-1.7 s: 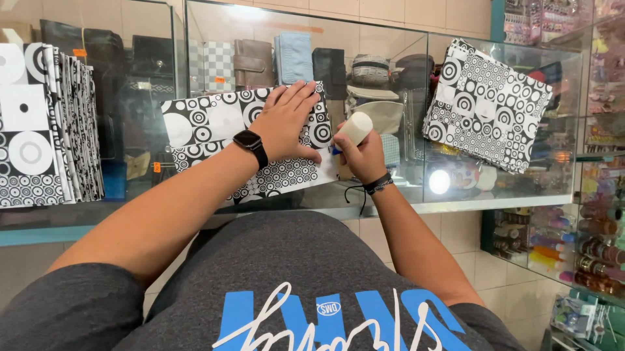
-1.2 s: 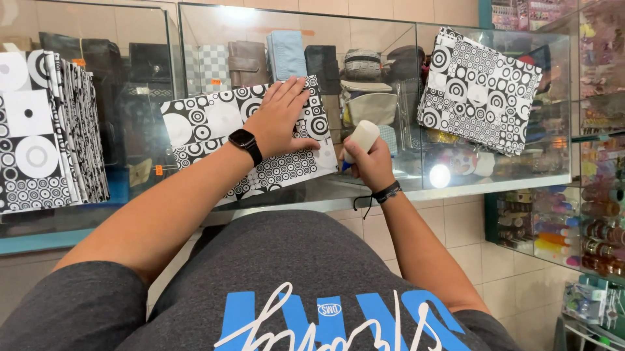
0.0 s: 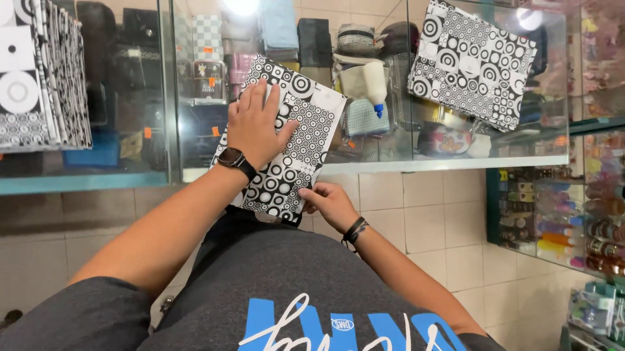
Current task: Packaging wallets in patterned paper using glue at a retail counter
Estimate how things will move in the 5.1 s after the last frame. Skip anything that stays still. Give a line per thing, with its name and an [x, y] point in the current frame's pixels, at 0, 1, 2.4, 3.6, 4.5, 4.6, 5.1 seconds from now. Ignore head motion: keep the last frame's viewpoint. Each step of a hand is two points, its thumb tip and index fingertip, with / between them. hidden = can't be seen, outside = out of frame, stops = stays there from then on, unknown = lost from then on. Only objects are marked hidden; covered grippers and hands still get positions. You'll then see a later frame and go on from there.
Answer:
black-and-white patterned paper bag: [281, 139] [279, 167] [248, 152] [250, 154] [250, 157] stops
left hand: [298, 123]/[276, 87] [231, 163]/[210, 134] [215, 147]/[216, 148] [207, 148]/[218, 150] stops
right hand: [298, 192]/[304, 201] [319, 158]/[321, 152] [264, 138]/[261, 122] [281, 137]/[268, 109] [279, 135]/[250, 128] [280, 135]/[250, 128] [302, 145]/[271, 124]

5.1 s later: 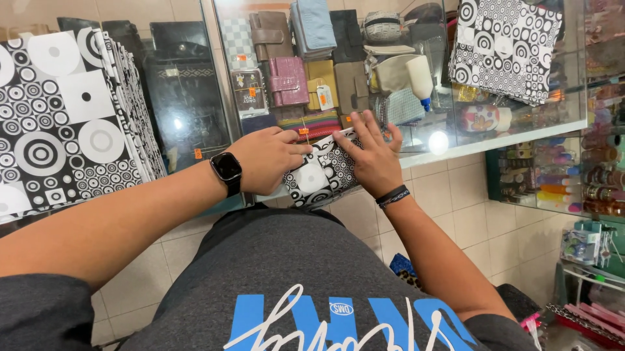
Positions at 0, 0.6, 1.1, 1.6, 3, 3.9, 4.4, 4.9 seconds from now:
black-and-white patterned paper bag: [327, 168] [332, 164] [331, 166] [333, 165] [265, 151] [50, 136] stops
left hand: [280, 170]/[292, 163] [288, 190]/[308, 158] [276, 200]/[289, 168] [277, 201]/[287, 169] [220, 191]/[222, 185] [131, 184]/[137, 192] [252, 196]/[258, 186] [351, 146]/[349, 149]
right hand: [363, 148]/[334, 133] [379, 140]/[361, 118] [352, 153]/[345, 121] [363, 146]/[355, 119] [579, 135]/[572, 157] [310, 161]/[307, 171] [398, 98]/[395, 103] [464, 83]/[459, 72]

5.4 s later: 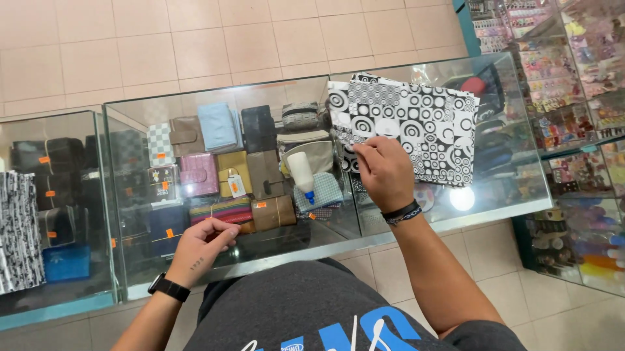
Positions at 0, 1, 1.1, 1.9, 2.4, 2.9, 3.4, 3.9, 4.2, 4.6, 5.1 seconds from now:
white glue bottle with blue cap: [302, 175] [300, 168] [299, 171] [249, 118] [243, 119] [257, 142] [271, 171] [285, 195] [307, 183] [328, 176] [328, 176]
black-and-white patterned paper bag: [402, 132] [175, 201] [181, 201] [193, 211] [194, 213] [193, 212] [193, 212] [194, 209] [202, 212] [205, 219] [238, 245]
left hand: [234, 232]/[237, 226] [232, 227]/[227, 199] [245, 219]/[244, 186] [250, 195]/[229, 146] [246, 199]/[228, 150] [244, 204]/[225, 161] [243, 201]/[226, 163] [241, 198]/[227, 163] [231, 197]/[225, 163] [222, 199]/[208, 166] [233, 229]/[206, 206]
right hand: [358, 149]/[355, 147] [277, 177]/[308, 165] [275, 176]/[307, 168] [232, 120]/[240, 117] [223, 124]/[233, 119] [236, 148]/[247, 143] [249, 177]/[260, 171] [263, 198]/[273, 195] [288, 186]/[306, 183] [289, 212]/[307, 215] [261, 290]/[270, 295]

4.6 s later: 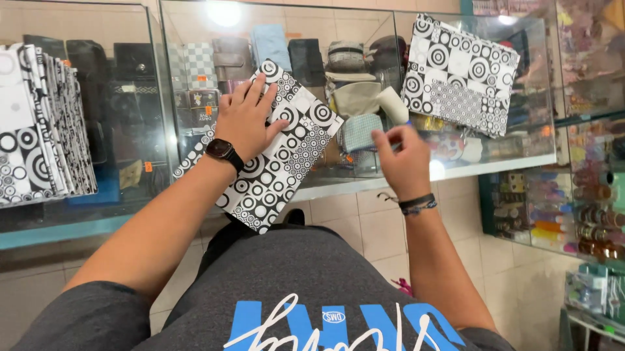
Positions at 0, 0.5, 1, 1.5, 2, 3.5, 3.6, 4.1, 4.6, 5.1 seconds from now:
black-and-white patterned paper bag: [260, 146] [296, 175] [305, 197] [298, 185] [287, 176] [275, 181] [275, 180] [278, 183] stops
left hand: [290, 122]/[275, 87] [296, 156]/[271, 128] [285, 210]/[274, 187] [247, 195]/[244, 190] [229, 168]/[233, 150] [232, 163]/[227, 168] [233, 167]/[229, 171] [239, 179]/[244, 175] [237, 182]/[248, 176] [236, 184]/[248, 174]
right hand: [371, 135]/[383, 141] [317, 219]/[322, 225] [339, 209]/[340, 211] [335, 170]/[337, 166] [326, 175]/[330, 170] [292, 152]/[283, 135] [293, 151]/[286, 134] [294, 157]/[275, 149] [292, 155]/[275, 152] [305, 152]/[288, 145]

